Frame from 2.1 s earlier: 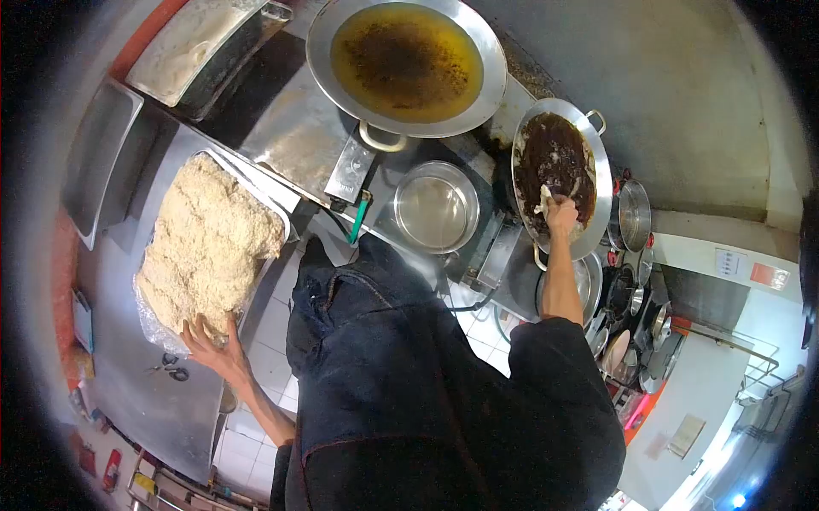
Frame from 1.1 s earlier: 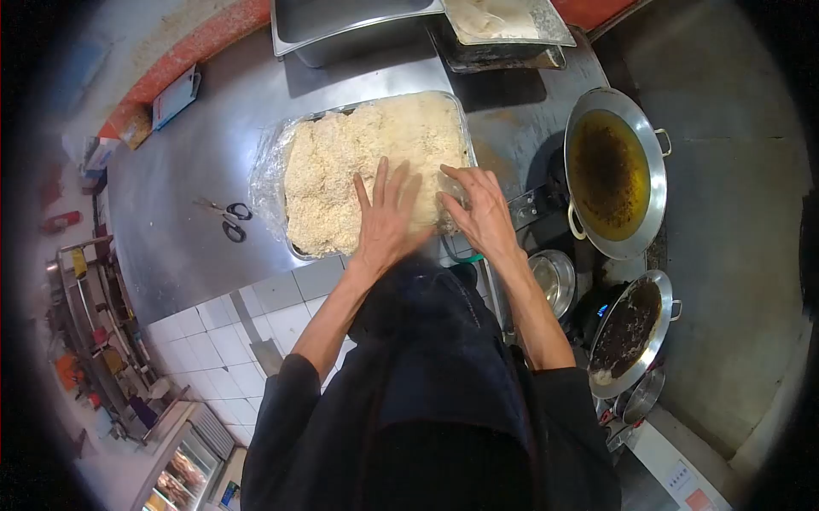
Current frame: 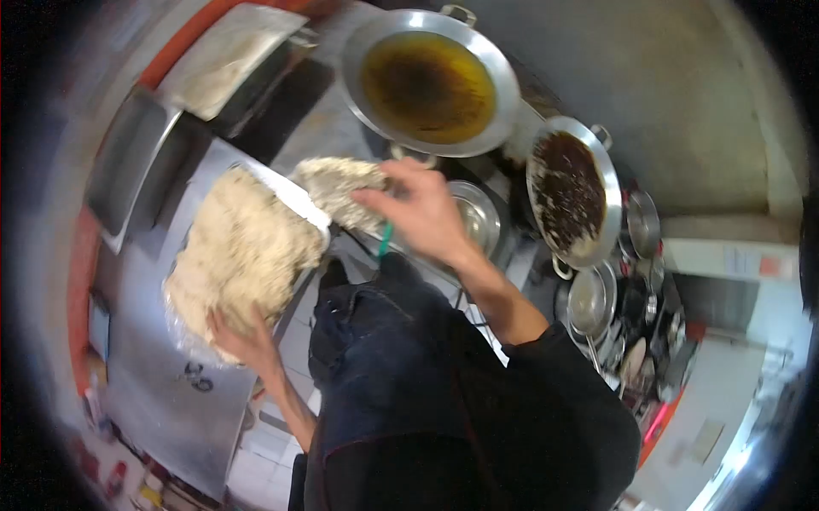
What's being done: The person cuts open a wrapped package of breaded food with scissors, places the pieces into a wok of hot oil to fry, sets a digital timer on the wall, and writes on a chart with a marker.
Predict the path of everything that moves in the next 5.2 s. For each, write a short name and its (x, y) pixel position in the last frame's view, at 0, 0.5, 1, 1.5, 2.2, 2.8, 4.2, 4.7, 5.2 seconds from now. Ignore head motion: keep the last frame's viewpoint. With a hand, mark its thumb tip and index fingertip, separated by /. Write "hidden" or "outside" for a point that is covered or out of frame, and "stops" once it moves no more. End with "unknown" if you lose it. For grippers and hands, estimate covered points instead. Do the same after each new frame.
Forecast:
breaded cutlet: (339, 190) (566, 154) hidden hidden hidden hidden hidden hidden hidden
breaded cutlet: hidden hidden hidden (278, 253) (266, 257) (444, 166) hidden hidden hidden
left hand: (253, 306)/(217, 306) (255, 306)/(223, 303) (254, 328)/(224, 326) (243, 289)/(206, 280) (295, 268)/(245, 254) (308, 267)/(268, 246) (252, 278)/(219, 268) (212, 265)/(183, 255) (201, 213)/(201, 205)
right hand: (362, 200)/(369, 176) (575, 160)/(579, 155) (590, 169)/(591, 157) (315, 221)/(309, 192) (250, 243)/(261, 214) (457, 171)/(460, 159) (347, 164)/(344, 146) (215, 192)/(223, 170) (212, 194)/(214, 178)

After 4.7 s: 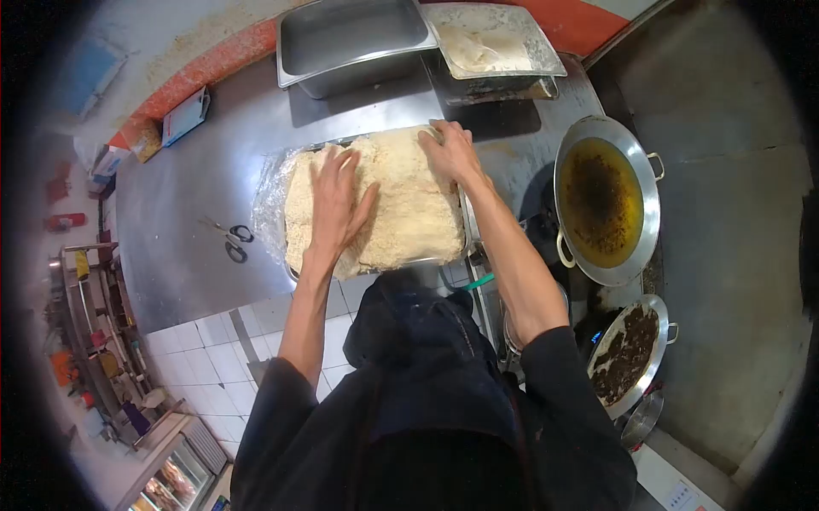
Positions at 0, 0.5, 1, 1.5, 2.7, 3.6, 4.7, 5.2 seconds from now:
breaded cutlet: (412, 153) (413, 149) (418, 154) (565, 238) hidden hidden hidden hidden
breaded cutlet: hidden hidden (379, 144) (381, 177) (415, 200) (656, 351) hidden hidden
left hand: (374, 188)/(357, 156) (392, 139)/(391, 131) (387, 148)/(383, 125) (386, 186)/(384, 156) (383, 205)/(390, 186) (369, 221)/(353, 183) (356, 209)/(341, 176) (336, 184)/(318, 154)
right hand: (422, 137)/(435, 126) (415, 135)/(421, 123) (434, 152)/(434, 134) (580, 246)/(584, 234) (458, 250)/(488, 208) (658, 368)/(658, 363) (674, 304)/(677, 292) (358, 162)/(375, 152)

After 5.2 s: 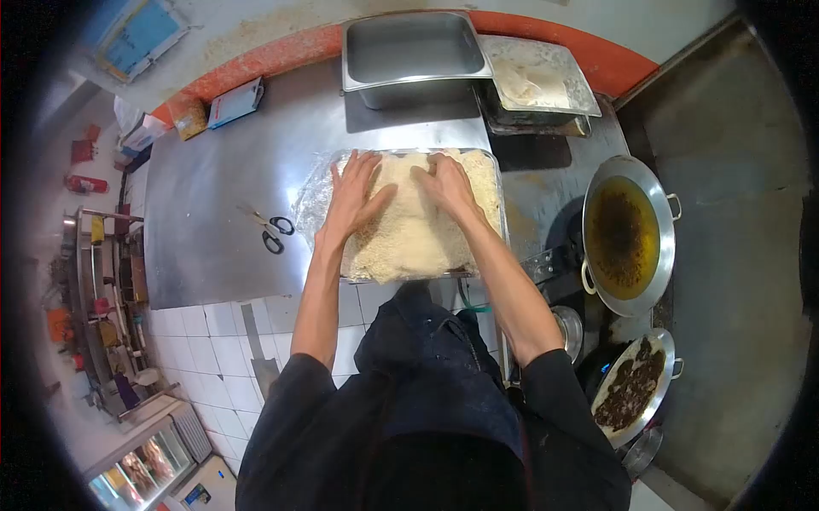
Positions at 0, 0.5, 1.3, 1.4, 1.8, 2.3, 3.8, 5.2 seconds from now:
breaded cutlet: (409, 181) (412, 176) (654, 358) (652, 368) (632, 366) hidden hidden hidden
breaded cutlet: hidden hidden (385, 206) (387, 208) (394, 219) (412, 224) (646, 376) hidden
left hand: (393, 190)/(378, 159) (390, 165)/(392, 154) (382, 185)/(394, 174) (383, 186)/(394, 176) (390, 195)/(402, 188) (383, 210)/(396, 202) (360, 258)/(346, 232) (372, 200)/(363, 191)
right hand: (416, 172)/(430, 166) (414, 177)/(434, 166) (660, 366)/(663, 368) (657, 373)/(659, 380) (655, 371)/(657, 374) (479, 283)/(513, 224) (686, 385)/(686, 384) (449, 264)/(466, 221)

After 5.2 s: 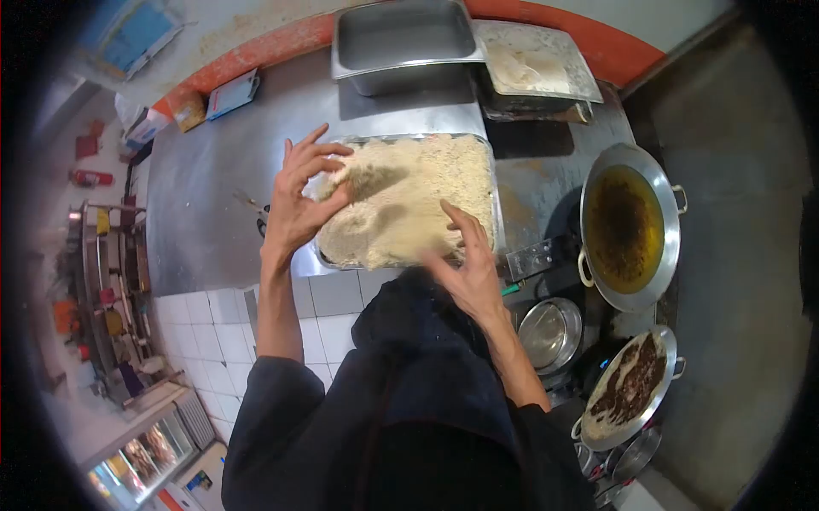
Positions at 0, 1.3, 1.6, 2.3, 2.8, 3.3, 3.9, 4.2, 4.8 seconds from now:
breaded cutlet: (357, 179) (623, 423) (620, 422) hidden hidden hidden hidden hidden hidden
left hand: (346, 186)/(337, 177) (520, 272)/(515, 252) (522, 262)/(519, 245) (508, 226)/(492, 224) (367, 169)/(352, 149) (311, 181)/(290, 180) (318, 177)/(297, 174) (313, 176)/(296, 175) (273, 191)/(262, 189)
right hand: (426, 251)/(444, 206) (624, 430)/(629, 430) (623, 439)/(630, 437) (512, 292)/(505, 286) (463, 299)/(463, 284) (470, 293)/(471, 279) (468, 309)/(471, 295) (466, 311)/(469, 295) (468, 318)/(469, 324)

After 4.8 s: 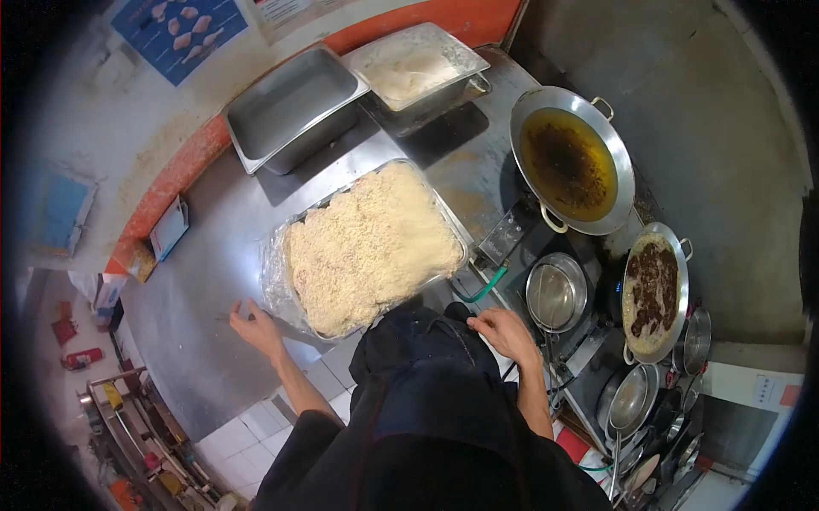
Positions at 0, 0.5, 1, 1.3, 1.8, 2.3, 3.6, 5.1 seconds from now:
left hand: (248, 300)/(238, 303) (248, 331)/(241, 341) (252, 323)/(245, 332) (273, 307)/(264, 314) (239, 330)/(235, 339) (139, 257)/(149, 258) unknown
right hand: (473, 321)/(477, 324) (469, 331)/(472, 322) (464, 339)/(468, 325) (467, 337)/(470, 324) (463, 333)/(467, 319) (480, 318)/(483, 301) (445, 336)/(447, 324) unknown

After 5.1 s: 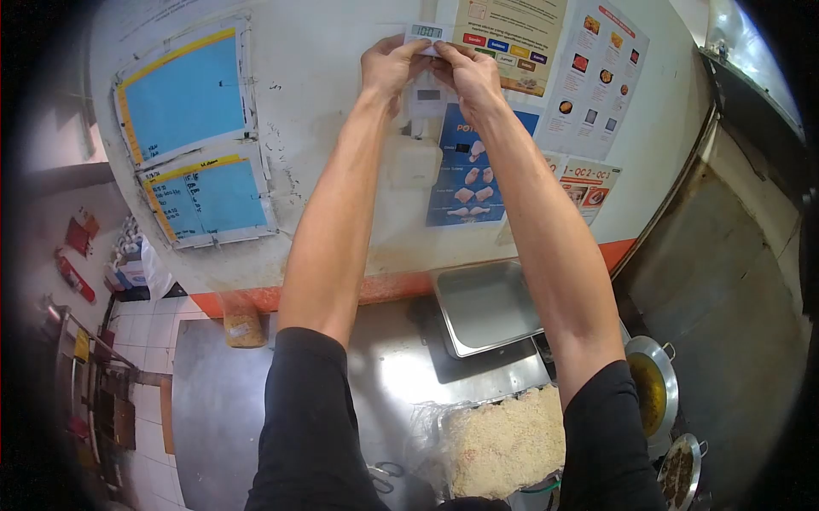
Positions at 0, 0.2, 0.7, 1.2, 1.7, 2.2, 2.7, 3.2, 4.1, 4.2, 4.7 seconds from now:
left hand: (427, 41)/(418, 38) (427, 41)/(416, 38) (424, 41)/(416, 40) (424, 40)/(418, 39) (425, 40)/(420, 40) (425, 39)/(421, 39) (426, 41)/(421, 41) (419, 40)/(418, 41) (386, 58)/(390, 61) (344, 85)/(350, 87) outside
right hand: (438, 43)/(435, 45) (437, 43)/(433, 47) (437, 43)/(435, 46) (435, 46)/(432, 47) (435, 46)/(433, 49) (434, 47)/(432, 50) (437, 47)/(435, 51) (437, 48)/(435, 51) (462, 59)/(458, 62) (491, 71)/(483, 72) (670, 223)/(653, 198)

